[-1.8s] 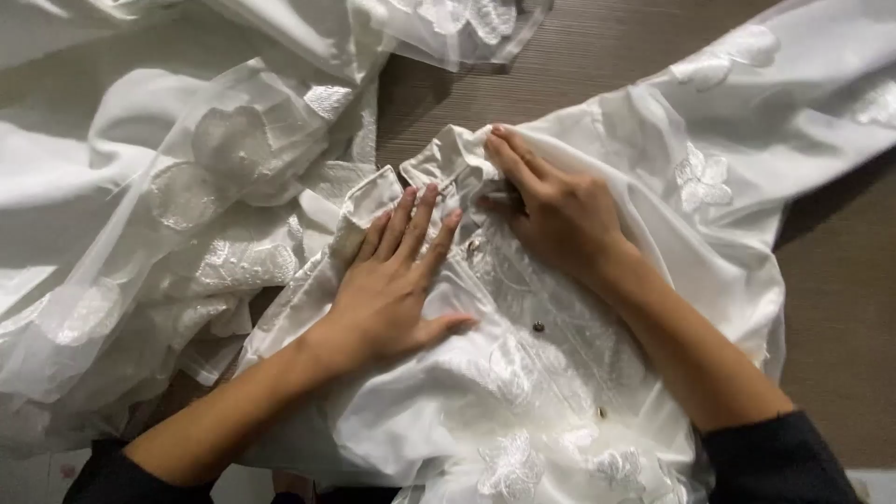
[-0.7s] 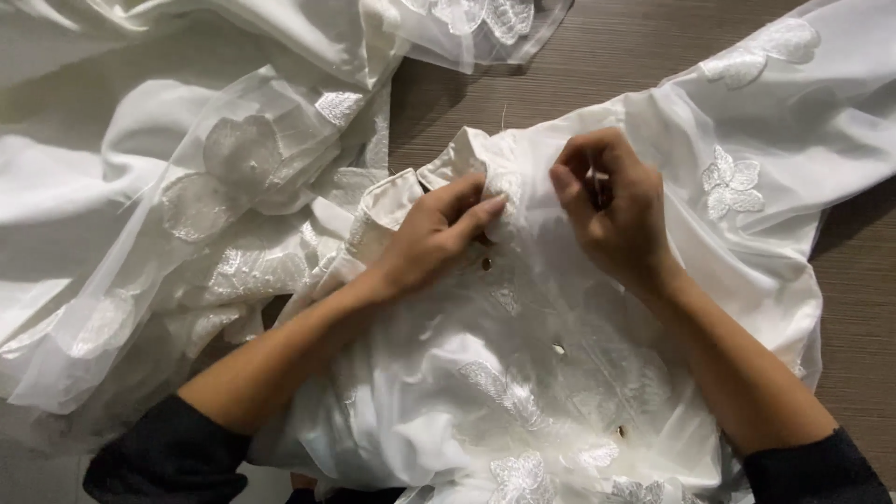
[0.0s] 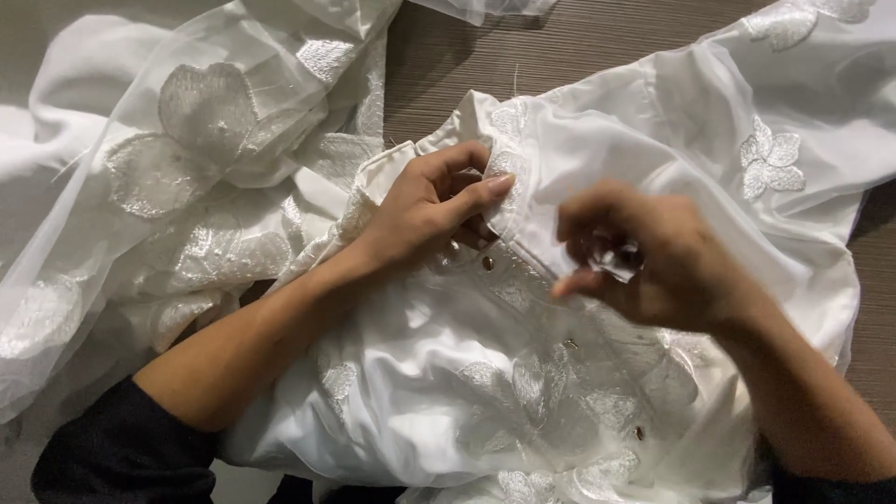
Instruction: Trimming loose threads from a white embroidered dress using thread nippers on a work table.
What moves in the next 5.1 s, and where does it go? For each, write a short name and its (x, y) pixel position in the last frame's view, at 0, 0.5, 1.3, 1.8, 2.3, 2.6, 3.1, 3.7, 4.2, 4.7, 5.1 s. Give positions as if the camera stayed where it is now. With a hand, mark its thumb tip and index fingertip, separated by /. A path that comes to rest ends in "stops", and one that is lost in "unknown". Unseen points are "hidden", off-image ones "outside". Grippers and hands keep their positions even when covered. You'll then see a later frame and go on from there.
white embroidered dress: (581, 333) (577, 330) (582, 333) (581, 333) (575, 328) (579, 329) (574, 328) (578, 355) (581, 279) (577, 370) (578, 380)
thread nippers: (610, 258) (532, 236) (540, 241) (546, 229) (513, 235) (522, 231) (541, 202) (544, 278) (544, 378) (532, 284) (519, 273)
left hand: (506, 187)/(490, 198) (509, 186)/(484, 202) (507, 182)/(480, 200) (507, 183)/(490, 194) (511, 185)/(490, 207) (511, 185)/(490, 205) (466, 280)/(478, 244) (470, 301)/(491, 217) (461, 294)/(488, 238) (490, 261)/(492, 245) (495, 269)/(499, 259)
right hand: (551, 298)/(568, 240) (526, 250)/(547, 231) (529, 264)/(535, 230) (525, 267)/(547, 216) (511, 241)/(532, 229) (520, 240)/(539, 229) (529, 214)/(540, 194) (485, 263)/(478, 246) (504, 383)/(516, 367) (523, 316)/(551, 291) (519, 298)/(548, 283)

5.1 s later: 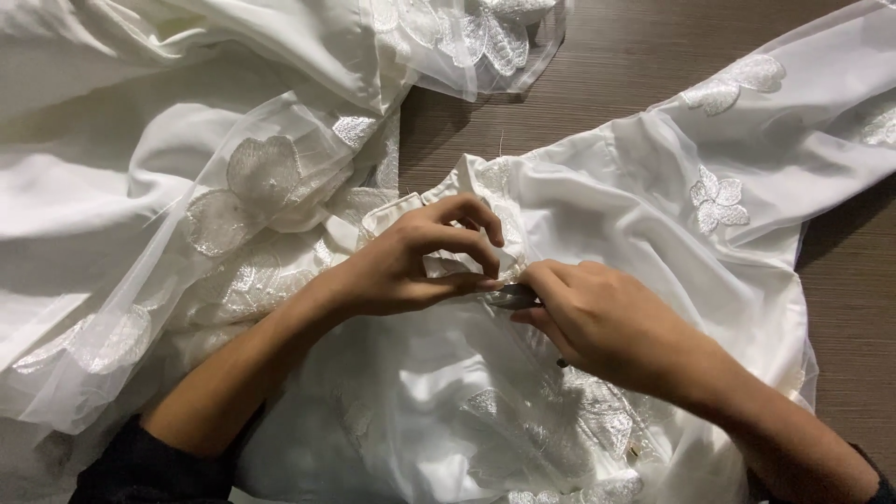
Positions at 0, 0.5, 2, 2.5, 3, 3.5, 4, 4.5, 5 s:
white embroidered dress: (567, 375) (565, 379) (596, 362) (613, 425) (587, 384) (587, 370) (587, 386) (576, 377) (577, 379)
thread nippers: (515, 297) (497, 296) (545, 295) (575, 379) (550, 333) (585, 314) (568, 329) (554, 339) (547, 316)
left hand: (495, 286)/(498, 279) (496, 274)/(493, 276) (496, 296)/(495, 295) (532, 333)/(532, 337) (486, 275)/(480, 296) (510, 310)/(510, 297) (501, 283)/(502, 277) (495, 325)/(492, 306) (496, 301)/(488, 296)
right hand: (516, 318)/(540, 304) (502, 302)/(524, 299) (542, 276)/(544, 283) (579, 334)/(578, 348) (533, 330)/(540, 306) (549, 326)/(554, 300) (549, 338)/(552, 311) (552, 344)/(552, 327) (556, 338)/(558, 318)

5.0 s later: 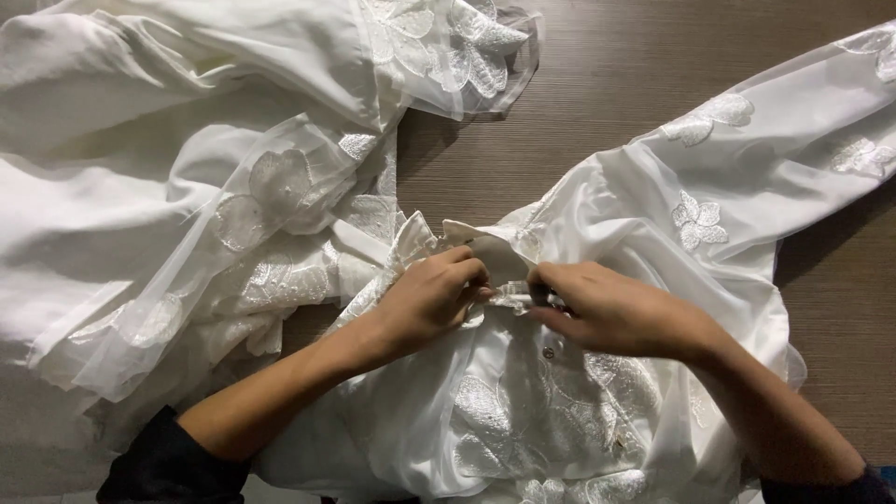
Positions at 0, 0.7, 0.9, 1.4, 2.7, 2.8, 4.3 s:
thread nippers: (532, 300) (506, 295) (500, 297) hidden (535, 329) (537, 329) (534, 307)
left hand: (487, 291)/(480, 288) (484, 287)/(475, 287) (483, 284)/(475, 286) (481, 283)/(473, 286) (509, 303)/(508, 297) (512, 299)/(512, 293) (504, 279)/(513, 271)
right hand: (541, 319)/(543, 302) (516, 298)/(526, 301) (503, 303)/(516, 305) (508, 295)/(502, 295) (535, 297)/(546, 314) (537, 296)/(546, 313) (536, 322)/(541, 303)

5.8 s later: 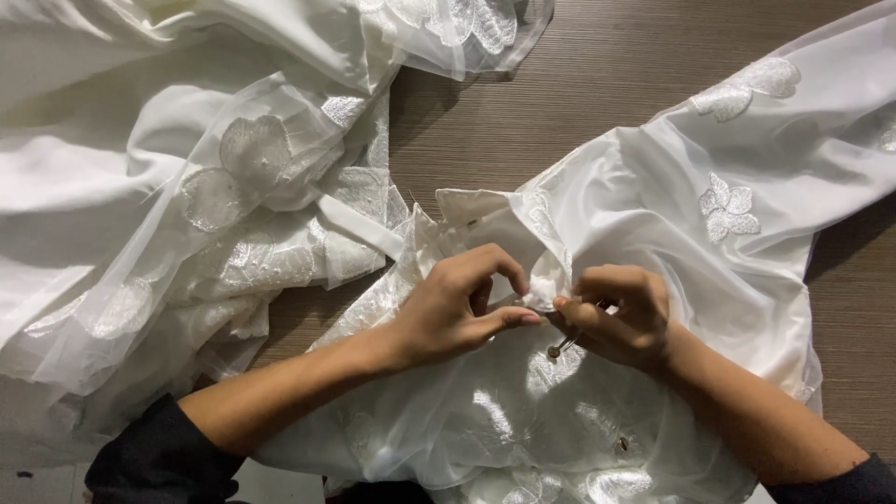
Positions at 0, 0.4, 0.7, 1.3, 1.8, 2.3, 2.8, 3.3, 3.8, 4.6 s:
white embroidered dress: (571, 358) (572, 365) (574, 362) (570, 365) (574, 379) (571, 375) (569, 374) (571, 357) stops
thread nippers: (568, 340) (546, 341) (554, 321) (532, 285) (523, 283) hidden hidden hidden (543, 253) (544, 271)
left hand: (537, 312)/(527, 289) (526, 286)/(527, 289) (506, 269)/(511, 277) (509, 266)/(499, 266) (516, 277)/(515, 278) (514, 276)/(509, 278) (511, 276)/(504, 278) (490, 250)/(485, 252) (518, 253)/(510, 260) (521, 249)/(511, 248)
right hand: (559, 297)/(570, 310) (547, 302)/(562, 324) (523, 301)/(544, 302) (531, 299)/(533, 283) (529, 291)/(534, 292) (526, 290)/(539, 294) (532, 291)/(538, 294) (533, 276)/(539, 285) (544, 257)/(536, 277) (535, 276)/(530, 276)

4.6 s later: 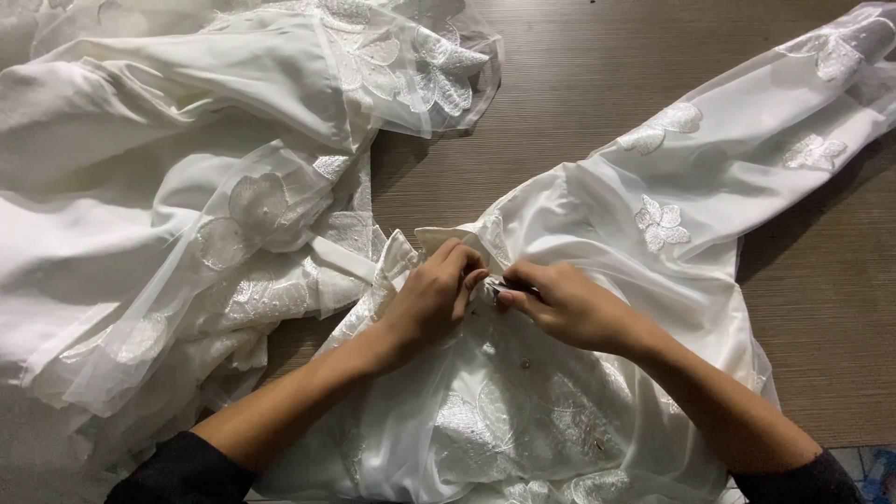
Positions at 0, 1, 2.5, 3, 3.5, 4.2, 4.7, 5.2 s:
thread nippers: (510, 287) (513, 261) (492, 294) (494, 294) (495, 295) (497, 288) (509, 281) (488, 285)
left hand: (489, 271)/(481, 271) (485, 271)/(467, 269) (478, 306)/(484, 293) (477, 304)/(483, 291) (477, 305)/(484, 292) (477, 302)/(480, 289) (433, 253)/(428, 236) (439, 274)/(416, 257)
right hand: (501, 292)/(499, 293) (513, 273)/(521, 269) (500, 304)/(509, 290) (500, 302)/(514, 292) (501, 299)/(510, 296) (503, 297)/(508, 291) (511, 292)/(507, 287) (477, 297)/(461, 267)

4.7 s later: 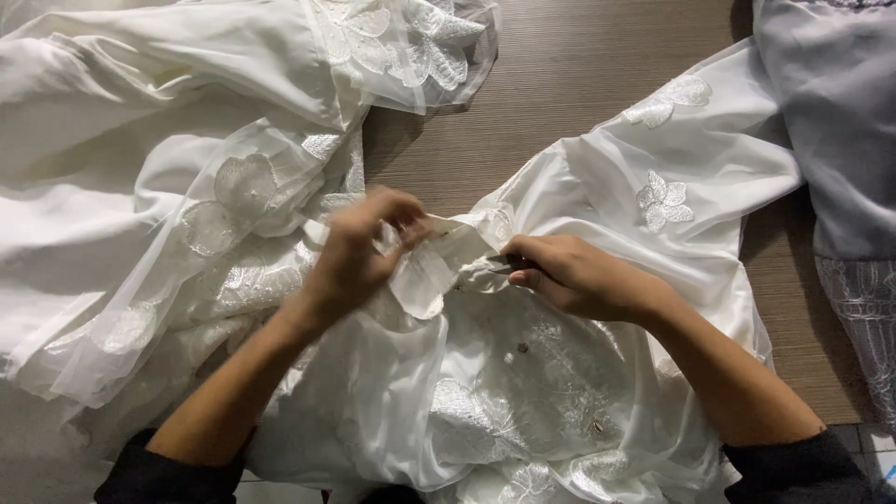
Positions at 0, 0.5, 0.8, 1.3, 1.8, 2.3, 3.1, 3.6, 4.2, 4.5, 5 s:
white embroidered dress: (546, 342) (540, 341) (535, 335) (534, 328) stops
thread nippers: (508, 262) (486, 267) (455, 214) (464, 209) (478, 219) (439, 229) (459, 226) (446, 224) (434, 227) (446, 207) (444, 207)
left hand: (429, 234)/(424, 216) (436, 256)/(412, 238) (424, 254)/(412, 218) (435, 232)/(428, 226) (424, 209)/(419, 213) (429, 213)/(419, 216) (424, 236)/(426, 227) (423, 215)/(413, 218) (426, 213)/(410, 215) (397, 249)/(407, 245) (415, 263)/(390, 234)
right hand: (510, 274)/(506, 268) (475, 279)/(458, 249) (443, 216)/(425, 199) (464, 212)/(455, 207) (473, 236)/(474, 211) (443, 238)/(454, 223) (466, 235)/(482, 224) (452, 233)/(469, 227) (448, 231)/(454, 225) (449, 208)/(459, 212) (433, 219)/(447, 214)

